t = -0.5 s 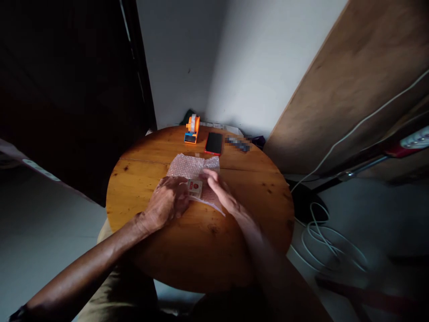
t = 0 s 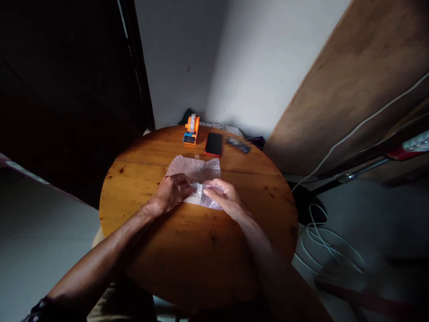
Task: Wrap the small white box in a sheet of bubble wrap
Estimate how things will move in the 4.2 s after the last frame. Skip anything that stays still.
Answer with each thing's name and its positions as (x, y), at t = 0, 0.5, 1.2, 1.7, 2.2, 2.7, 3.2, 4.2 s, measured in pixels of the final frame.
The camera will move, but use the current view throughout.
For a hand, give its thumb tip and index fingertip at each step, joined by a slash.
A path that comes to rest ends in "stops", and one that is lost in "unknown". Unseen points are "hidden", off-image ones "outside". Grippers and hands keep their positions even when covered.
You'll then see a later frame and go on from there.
left hand: (195, 188)/(189, 189) (195, 197)/(189, 194) (193, 194)/(197, 192) (194, 194)/(196, 196) (185, 191)/(188, 183) (164, 192)/(163, 187) (175, 196)/(168, 198) (193, 201)/(192, 201)
right hand: (204, 191)/(204, 189) (204, 194)/(207, 196) (205, 192)/(209, 195) (205, 191)/(201, 195) (190, 206)/(187, 199) (190, 202)/(186, 200) (192, 202)/(187, 201) (202, 203)/(195, 200)

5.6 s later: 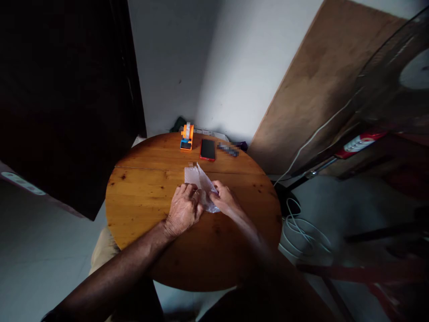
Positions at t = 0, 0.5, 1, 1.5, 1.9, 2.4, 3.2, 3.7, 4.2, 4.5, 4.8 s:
sheet of bubble wrap: (200, 186) (200, 187) (195, 185) (192, 186) (192, 186) (195, 184) (195, 184) (199, 184) (199, 202) (199, 191) (198, 188)
left hand: (199, 201)/(203, 193) (200, 202)/(205, 196) (199, 200)/(202, 189) (196, 200)/(197, 185) (198, 198)/(196, 185) (195, 200)/(199, 187) (196, 203)/(205, 191) (194, 200)/(200, 192) (193, 201)/(196, 189) (193, 200)/(191, 178) (193, 198)/(187, 177)
right hand: (211, 194)/(208, 186) (208, 192)/(206, 185) (204, 186)/(202, 183) (203, 196)/(197, 180) (204, 197)/(193, 179) (202, 191)/(193, 179) (195, 182)/(197, 179) (200, 185)/(198, 182) (208, 210)/(200, 200) (211, 218)/(211, 202) (211, 204)/(206, 206)

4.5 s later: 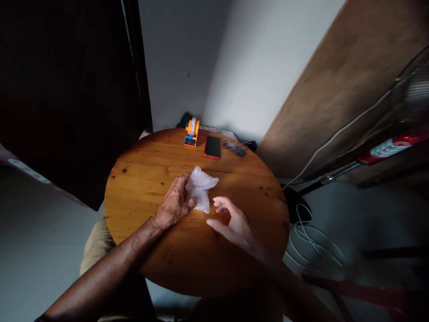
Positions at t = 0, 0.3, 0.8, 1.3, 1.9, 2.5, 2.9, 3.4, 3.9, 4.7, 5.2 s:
sheet of bubble wrap: (200, 189) (198, 186) (197, 181) (201, 183) (202, 184) (201, 183) (201, 179) (199, 195) (196, 203) (198, 190) (197, 184)
left hand: (193, 198)/(191, 175) (193, 196)/(187, 174) (194, 197)/(193, 196) (197, 197)/(194, 198) (196, 196)/(195, 190) (197, 197)/(201, 193) (196, 195)/(199, 188) (194, 195)/(189, 181) (185, 204)/(194, 189) (196, 193)/(196, 191) (197, 181)/(193, 178)
right hand: (210, 218)/(212, 201) (210, 204)/(205, 205) (201, 198)/(198, 204) (200, 217)/(192, 208) (209, 196)/(198, 194) (204, 184)/(205, 181) (199, 182)/(201, 182) (203, 195)/(199, 197) (202, 209)/(194, 201) (203, 196)/(199, 194) (198, 192)/(197, 183)

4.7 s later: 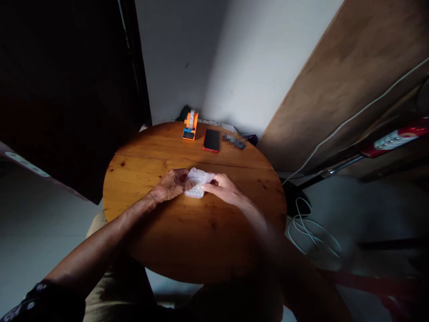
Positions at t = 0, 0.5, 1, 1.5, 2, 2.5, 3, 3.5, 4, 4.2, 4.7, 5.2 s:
left hand: (194, 185)/(194, 183) (196, 174)/(192, 170) (195, 182)/(193, 173) (197, 180)/(193, 171) (197, 178)/(190, 161) (198, 180)/(192, 162) (199, 182)/(193, 162) (199, 181)/(194, 161) (198, 178)/(193, 162) (197, 176)/(193, 161) (192, 173)/(191, 165) (189, 172)/(190, 177)
right hand: (201, 188)/(198, 186) (196, 184)/(196, 175) (196, 183)/(195, 169) (196, 183)/(195, 174) (201, 176)/(197, 179) (201, 172)/(199, 177) (202, 176)/(199, 170) (198, 164)/(199, 172) (201, 166)/(200, 173) (201, 169)/(199, 175) (199, 176)/(192, 180) (197, 185)/(192, 183)

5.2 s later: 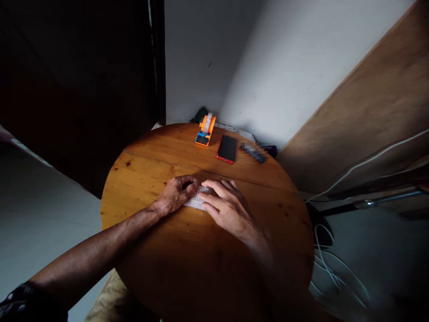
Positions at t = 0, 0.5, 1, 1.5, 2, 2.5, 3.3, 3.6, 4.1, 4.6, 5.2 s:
left hand: (198, 184)/(198, 190) (197, 187)/(196, 190) (196, 186)/(197, 190) (200, 190)/(198, 188) (204, 194)/(203, 184) (199, 192)/(200, 189) (200, 194)/(199, 189) stops
right hand: (204, 201)/(199, 198) (214, 197)/(212, 179) (206, 204)/(200, 182) (208, 191)/(205, 180) (205, 185)/(200, 191) (205, 192)/(196, 192) (206, 204)/(197, 199) (210, 196)/(202, 195) (228, 186)/(237, 157) (210, 199)/(208, 170) (205, 204)/(196, 178)

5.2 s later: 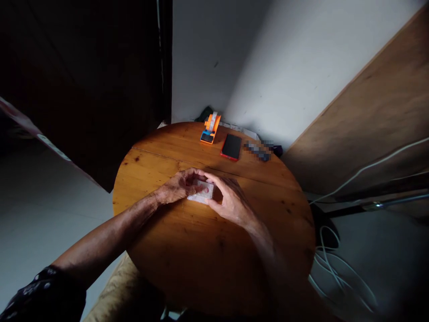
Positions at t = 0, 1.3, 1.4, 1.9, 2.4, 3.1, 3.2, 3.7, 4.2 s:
sheet of bubble wrap: (201, 191) (201, 192) (201, 192) (200, 194) (201, 195) (204, 195) (205, 194) (205, 200) (207, 199)
left hand: (207, 190)/(206, 179) (196, 178)/(195, 167) (197, 180)/(197, 168) (200, 189)/(206, 176) (201, 188)/(206, 176) (203, 188)/(205, 175) (203, 189)/(206, 177) (207, 188)/(209, 182) (205, 188)/(201, 189)
right hand: (209, 198)/(201, 173) (214, 195)/(210, 189) (213, 195)/(209, 189) (211, 188)/(207, 194) (207, 191)/(203, 194) (222, 180)/(219, 184) (224, 180)/(220, 182) (237, 171)/(233, 172) (237, 170)/(231, 171)

